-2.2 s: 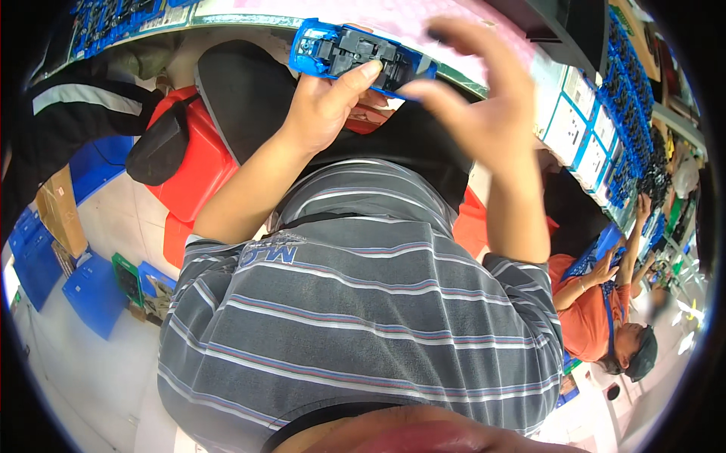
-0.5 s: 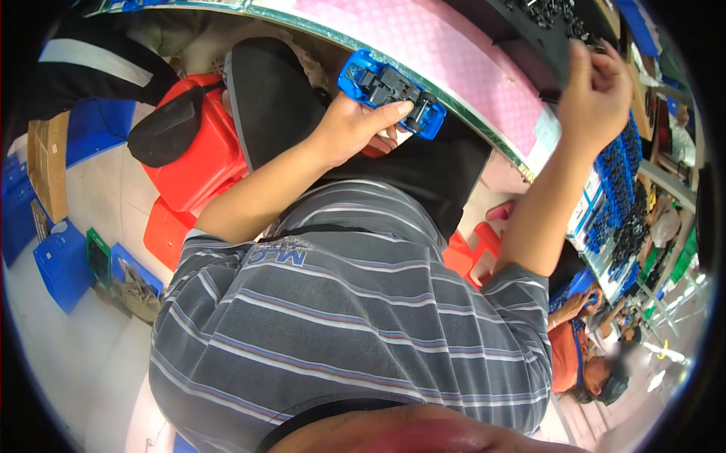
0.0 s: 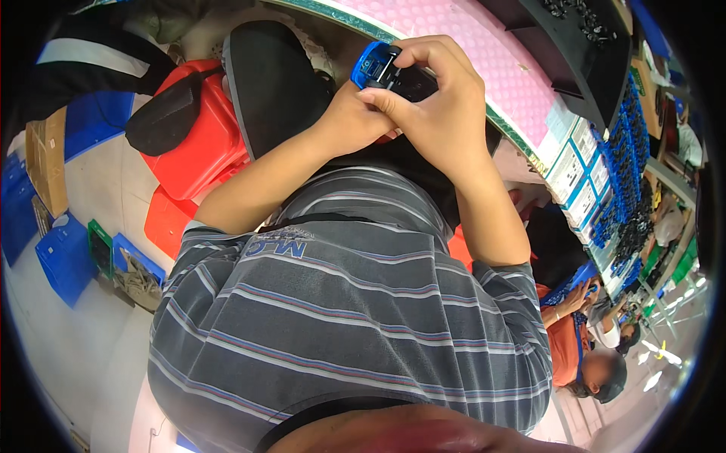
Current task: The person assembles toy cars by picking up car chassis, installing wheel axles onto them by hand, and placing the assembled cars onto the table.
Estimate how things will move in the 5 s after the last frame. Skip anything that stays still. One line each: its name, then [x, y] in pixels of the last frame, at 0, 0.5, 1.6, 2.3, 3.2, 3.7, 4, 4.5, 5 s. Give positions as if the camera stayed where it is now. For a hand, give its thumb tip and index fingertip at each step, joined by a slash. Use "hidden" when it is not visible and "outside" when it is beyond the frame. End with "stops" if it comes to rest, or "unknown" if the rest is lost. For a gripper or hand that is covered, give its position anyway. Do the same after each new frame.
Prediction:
blue toy car chassis: [395, 75] [444, 39] [471, 69] [471, 69] [435, 33] [356, 16] outside hidden hidden
axle with black wheels: hidden hidden hidden hidden [453, 59] [388, 46] [192, 8] hidden hidden
axle with black wheels: [386, 70] [475, 53] [433, 136] [413, 102] hidden hidden hidden hidden hidden
left hand: [405, 109]/[410, 85] [460, 59]/[439, 30] [437, 118]/[441, 99] [416, 89]/[413, 70] [399, 69]/[401, 55] [360, 40]/[351, 29] [163, 8]/[155, 9] unknown
right hand: [375, 95]/[407, 66] [452, 76]/[502, 34] [444, 121]/[455, 103] [384, 153]/[431, 76] [430, 66]/[472, 24] [366, 95]/[407, 3] [470, 35]/[482, 19] [475, 31]/[477, 24] [464, 19]/[466, 16]

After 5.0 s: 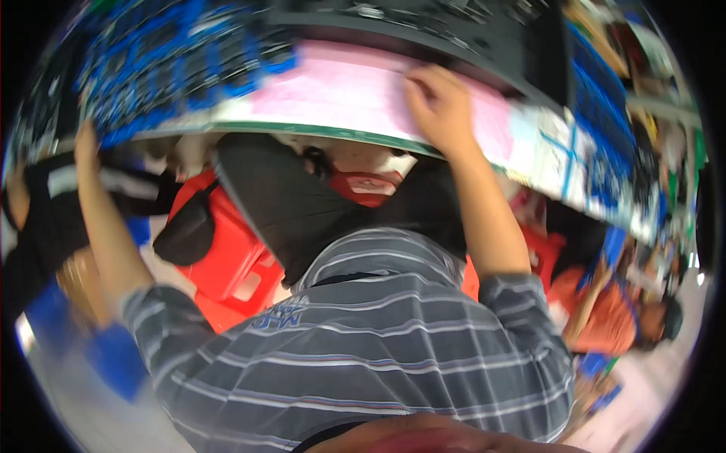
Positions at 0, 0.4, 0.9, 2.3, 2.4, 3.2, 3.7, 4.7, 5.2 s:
blue toy car chassis: hidden [612, 197] [601, 184] [383, 179] [378, 179] [379, 181] [383, 174] [369, 182] [237, 183]
axle with black wheels: hidden hidden hidden [523, 46] [499, 62] [404, 174] [405, 172] [321, 168] [282, 168]
axle with black wheels: hidden hidden hidden hidden hidden hidden hidden [360, 170] [227, 162]
left hand: [89, 117]/[96, 114] [230, 146]/[221, 133] [393, 172]/[396, 166] [397, 169]/[396, 150] [393, 168]/[395, 154] [388, 177]/[380, 143] [391, 173]/[386, 147] [403, 192]/[395, 156] [249, 175]/[242, 153]
right hand: [410, 84]/[412, 79] [510, 133]/[514, 123] [595, 207]/[598, 209] [518, 64]/[534, 47] [497, 92]/[516, 66] [493, 84]/[507, 55] [498, 51]/[490, 31] [366, 190]/[364, 146] [443, 103]/[446, 93]

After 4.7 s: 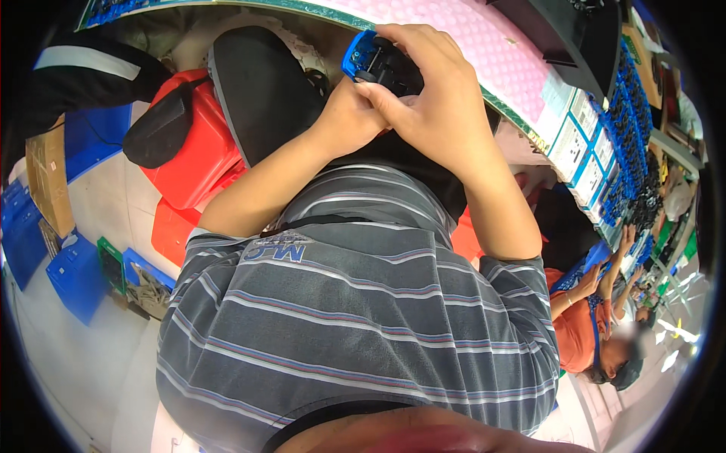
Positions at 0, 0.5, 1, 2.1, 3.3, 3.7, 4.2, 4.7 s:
blue toy car chassis: [388, 68] [240, 50] [72, 46] hidden hidden hidden hidden hidden
blue toy car chassis: hidden hidden hidden hidden [438, 101] [403, 88] [420, 57] [407, 61]
axle with black wheels: [319, 59] [270, 55] hidden hidden hidden hidden hidden hidden
axle with black wheels: [373, 61] [203, 44] hidden hidden hidden hidden hidden hidden
axle with black wheels: hidden hidden hidden hidden hidden hidden [476, 74] [446, 75]
left hand: [412, 106]/[412, 64] [227, 58]/[224, 36] unknown
right hand: [373, 88]/[386, 33] [474, 29]/[480, 21] [469, 30]/[472, 20] [482, 48]/[489, 39] [500, 150]/[521, 136] [542, 18]/outside [461, 102]/[486, 52] [445, 113]/[464, 42]

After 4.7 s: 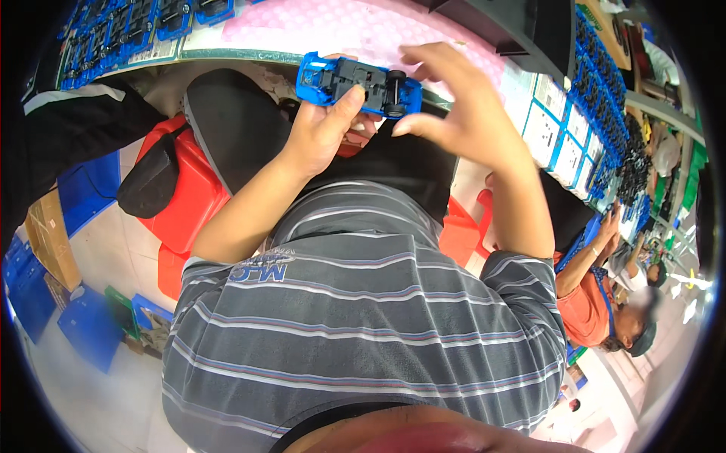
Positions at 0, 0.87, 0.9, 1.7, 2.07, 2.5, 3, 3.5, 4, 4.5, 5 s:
blue toy car chassis: [358, 87] [347, 83] [349, 82] [351, 94] [350, 96] [274, 83] [58, 107] hidden hidden hidden hidden
blue toy car chassis: hidden hidden hidden hidden hidden hidden hidden hidden hidden [554, 138] [364, 106]
axle with black wheels: [396, 93] [383, 88] [385, 88] [391, 101] [386, 103] [310, 80] hidden hidden hidden hidden hidden
axle with black wheels: hidden hidden hidden [319, 82] [320, 85] [237, 77] hidden hidden hidden hidden hidden
left hand: [358, 88]/[362, 64] [344, 85]/[350, 59] [346, 86]/[351, 60] [362, 106]/[367, 98] [361, 112]/[361, 92] [272, 97]/[256, 58] [48, 112]/[56, 97] [63, 54]/[71, 55] unknown
right hand: [399, 130]/[407, 58] outside outside [387, 130]/[396, 73] [380, 130]/[390, 76] [399, 83]/[409, 44] [419, 42]/[421, 30] [432, 49]/[430, 41] [553, 109]/[562, 106] [540, 171]/[549, 171] outside

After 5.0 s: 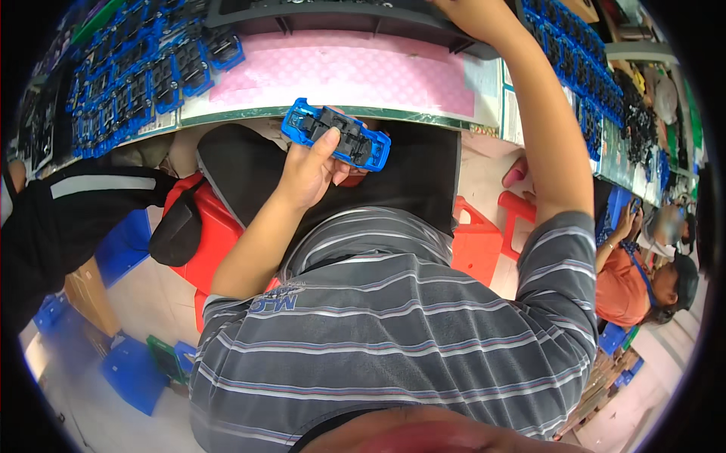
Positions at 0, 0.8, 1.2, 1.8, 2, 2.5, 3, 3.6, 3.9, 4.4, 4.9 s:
blue toy car chassis: [336, 135] [321, 112] [309, 112] [301, 121] [300, 120] [312, 121] [265, 132] [83, 138] hidden hidden hidden
blue toy car chassis: hidden hidden hidden hidden hidden hidden hidden hidden hidden [591, 134] [319, 104]
axle with black wheels: hidden [350, 109] [336, 107] [330, 115] [328, 113] [311, 124] [293, 135] hidden hidden hidden hidden
axle with black wheels: hidden hidden hidden hidden outside [292, 121] [239, 126] hidden hidden hidden hidden
left hand: [333, 130]/[349, 120] [323, 113]/[335, 104] [315, 117]/[318, 98] [304, 123]/[312, 107] [302, 122]/[310, 108] [339, 134]/[335, 132] [259, 136]/[254, 112] [72, 150]/[77, 147] [72, 138]/[77, 139] [91, 111]/[83, 112] [316, 103]/[332, 77]
right hand: outside [364, 130]/[368, 113] [354, 128]/[353, 111] [400, 6]/[401, 1] [422, 11]/[418, 5] [303, 109]/[293, 101] [342, 90]/[332, 74] [520, 108]/[523, 103] [575, 123]/[576, 124] [588, 152]/[594, 155] [434, 58]/[438, 47]

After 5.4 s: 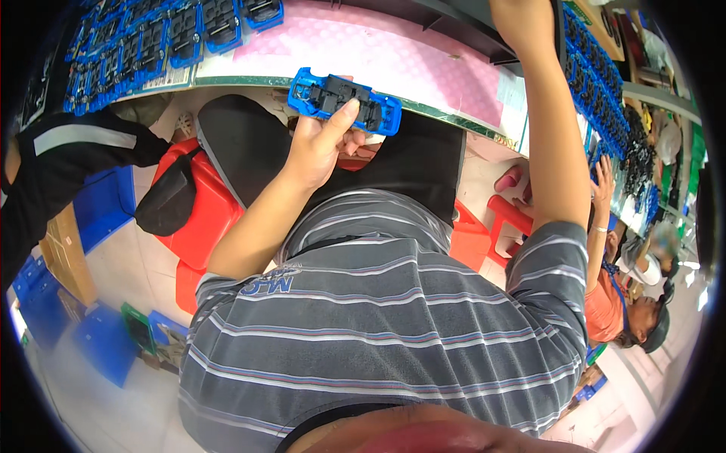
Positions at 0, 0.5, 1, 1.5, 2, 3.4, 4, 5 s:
blue toy car chassis: [345, 102] [350, 92] [342, 101] [339, 95] [331, 94] [78, 93] [106, 84] hidden
axle with black wheels: hidden hidden hidden [409, 18] [302, 99] hidden hidden hidden
left hand: [351, 103]/[354, 82] [361, 94]/[369, 75] [349, 103]/[354, 80] [353, 101]/[356, 76] [353, 120]/[349, 109] [69, 89]/[73, 83] [93, 74]/[94, 73] [302, 111]/[305, 107]
right hand: outside [395, 91]/[396, 82] outside [410, 12]/[416, 2] [315, 117]/[310, 73] [429, 47]/[434, 46] [427, 46]/[432, 46] [574, 167]/[587, 170]

